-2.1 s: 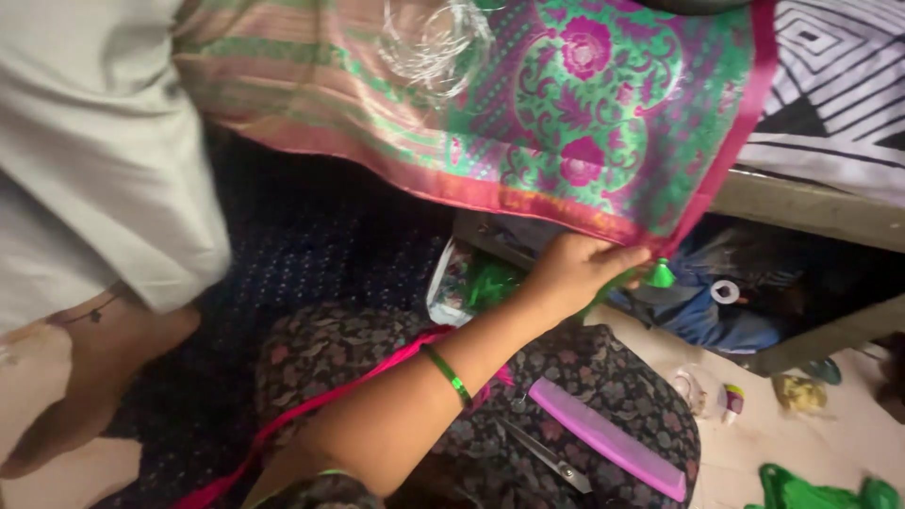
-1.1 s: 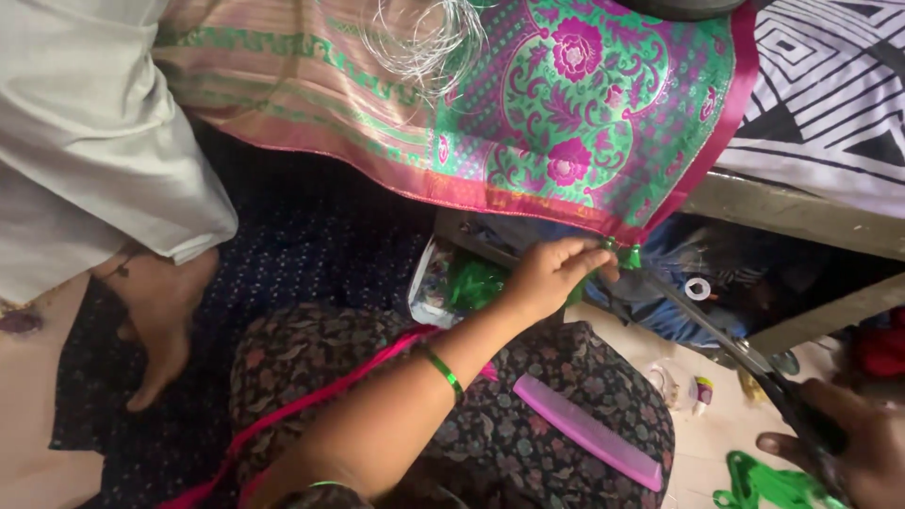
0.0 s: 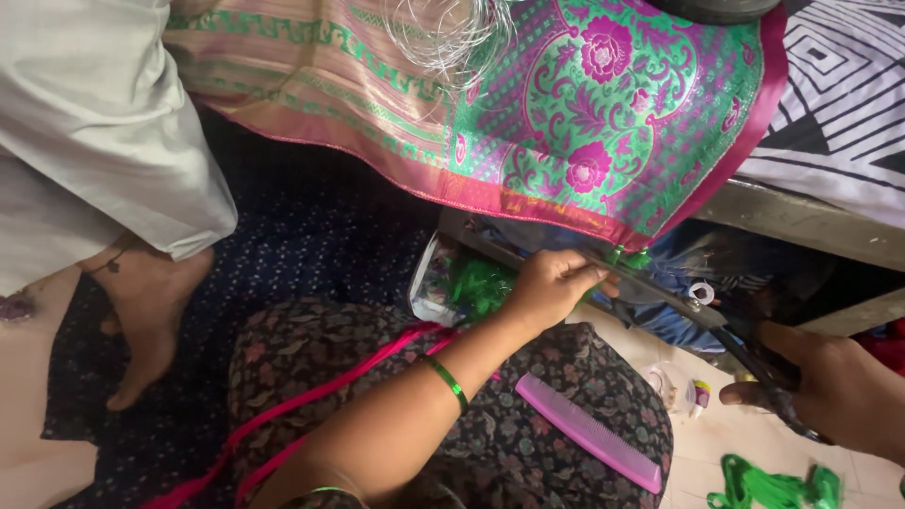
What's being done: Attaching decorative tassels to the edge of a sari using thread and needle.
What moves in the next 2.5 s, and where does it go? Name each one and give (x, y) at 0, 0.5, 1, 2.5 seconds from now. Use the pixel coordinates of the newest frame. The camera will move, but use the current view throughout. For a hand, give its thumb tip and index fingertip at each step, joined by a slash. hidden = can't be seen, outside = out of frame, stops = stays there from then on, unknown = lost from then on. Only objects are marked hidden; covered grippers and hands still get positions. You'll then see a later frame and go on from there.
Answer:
metal scissors with black handles: (721, 328) (717, 377) hidden hidden
green silk thread bundle: (588, 287) (545, 301) (560, 281) (657, 359)
left hand: (604, 270)/(612, 279) (566, 270)/(574, 273) (573, 251)/(586, 260) (631, 216)/(649, 226)
right hand: (735, 400)/(773, 375) (728, 441)/(736, 410) unknown

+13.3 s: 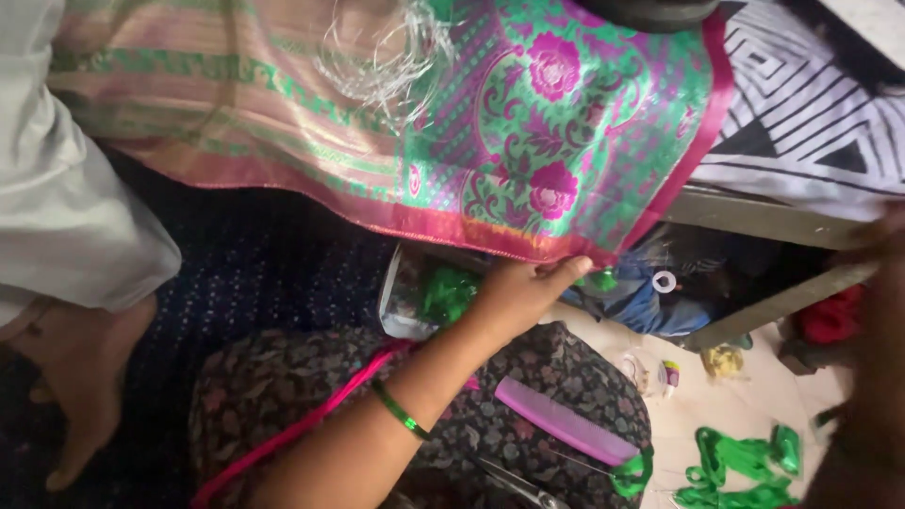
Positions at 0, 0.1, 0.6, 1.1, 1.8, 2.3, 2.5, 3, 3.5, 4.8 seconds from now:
pink and green patterned sari: (431, 127) (442, 117) (432, 152) (432, 152) (432, 152) (457, 125) (448, 126) (454, 128) (454, 130) (441, 127)
green silk thread bundle: (632, 474) (632, 474) (605, 458) (580, 443) (668, 336) (590, 319) (578, 310) (585, 308) (589, 301) (580, 331)
left hand: (586, 265)/(578, 252) (595, 268)/(587, 259) (498, 309)/(504, 298) (526, 378)/(540, 358) (557, 266)/(554, 241) (589, 277)/(594, 267) (589, 278)/(591, 265) (594, 279)/(598, 268) (594, 279)/(598, 269) (617, 258)/(627, 260)

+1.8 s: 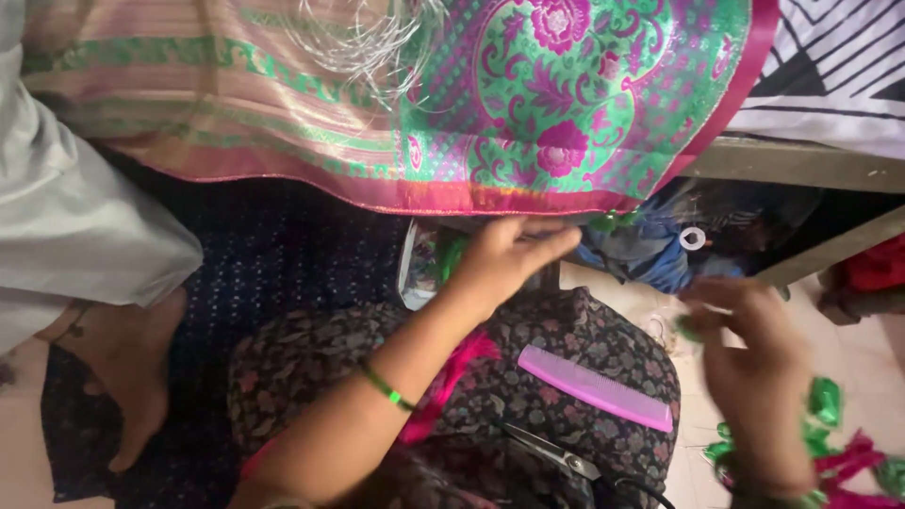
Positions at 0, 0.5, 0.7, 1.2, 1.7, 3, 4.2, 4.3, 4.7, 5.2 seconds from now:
green silk thread bundle: (689, 328) (601, 308) (587, 298) (594, 298) (597, 292) (589, 324) (570, 306) (585, 273) (611, 288) (644, 224)
long sewing needle: hidden hidden hidden hidden hidden hidden hidden hidden (737, 215) (789, 179)
left hand: (569, 244)/(565, 217) (602, 256)/(607, 245) (601, 259)/(604, 243) (607, 259)/(612, 246) (607, 259)/(612, 248) (633, 234)/(646, 234) (608, 234)/(627, 230) (612, 231)/(632, 226) (627, 235)/(654, 232) (609, 230)/(630, 231)
right hand: (715, 299)/(706, 290) (629, 276)/(624, 258) (626, 279)/(619, 263) (638, 274)/(636, 252) (644, 265)/(646, 241) (625, 286)/(614, 280) (635, 243)/(647, 240) (648, 240)/(662, 238) (721, 210)/(722, 214) (857, 166)/(837, 178)

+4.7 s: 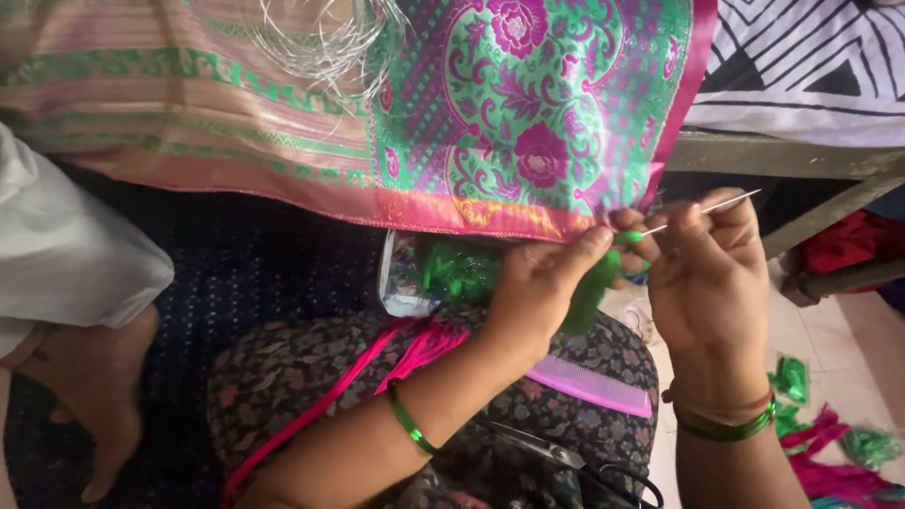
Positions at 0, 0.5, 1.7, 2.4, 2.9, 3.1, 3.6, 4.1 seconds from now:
pink plastic comb: (583, 385) (583, 385) (583, 385) (573, 377) (690, 291) (664, 358) (657, 311) (631, 364)
green silk thread bundle: (591, 290) (617, 223) (571, 262) (549, 276) (553, 277) (554, 277) (560, 258) (560, 267)
long sewing needle: (704, 209) (751, 173) hidden hidden hidden hidden (576, 383) (576, 383)
left hand: (602, 233)/(627, 229) (584, 228)/(604, 228) (564, 263)/(573, 259) (586, 232)/(591, 220) (581, 228)/(579, 236) (583, 226)/(582, 241) stops
right hand: (690, 205)/(691, 209) (811, 159)/(794, 170) (610, 231)/(578, 222) (582, 390)/(571, 350) (680, 311)/(668, 287) (661, 344)/(651, 322) (655, 315)/(649, 285) (632, 374)/(625, 361)

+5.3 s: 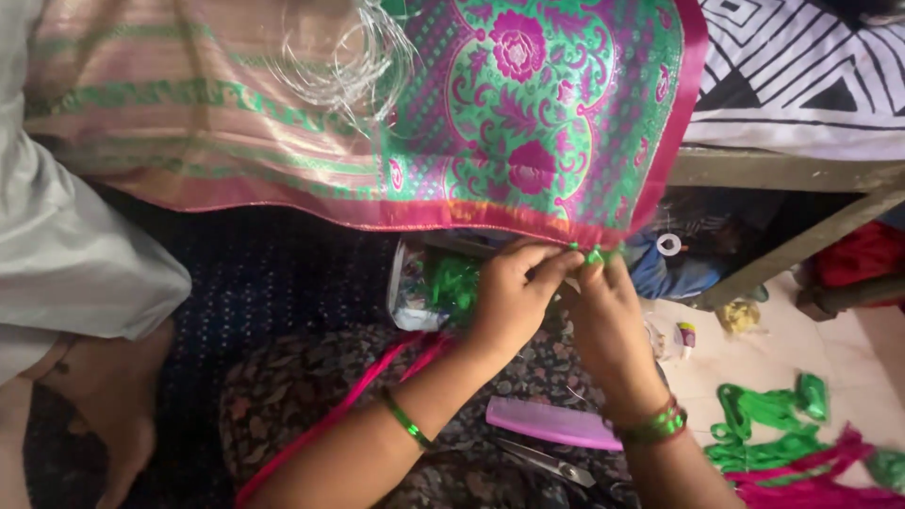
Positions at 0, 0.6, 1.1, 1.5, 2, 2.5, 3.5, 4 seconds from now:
green silk thread bundle: (570, 271) (555, 289) (575, 276) (590, 266) (561, 289) (561, 306) (568, 284) (563, 277)
thin silver thread strand: hidden hidden hidden hidden (395, 29) (600, 319) (611, 303) (564, 309)
left hand: (575, 258)/(573, 248) (574, 252)/(576, 254) (578, 262)/(581, 257) (578, 244)/(579, 243) (583, 253)/(577, 244) (578, 254)/(588, 257) (576, 257)/(583, 263) (561, 245)/(569, 248)
right hand: (591, 256)/(571, 241) (577, 263)/(566, 259) (577, 269)/(564, 272) (631, 257)/(635, 256) (429, 14)/(436, 1) (612, 320)/(611, 309) (670, 323)/(664, 305) (612, 362)/(614, 308)

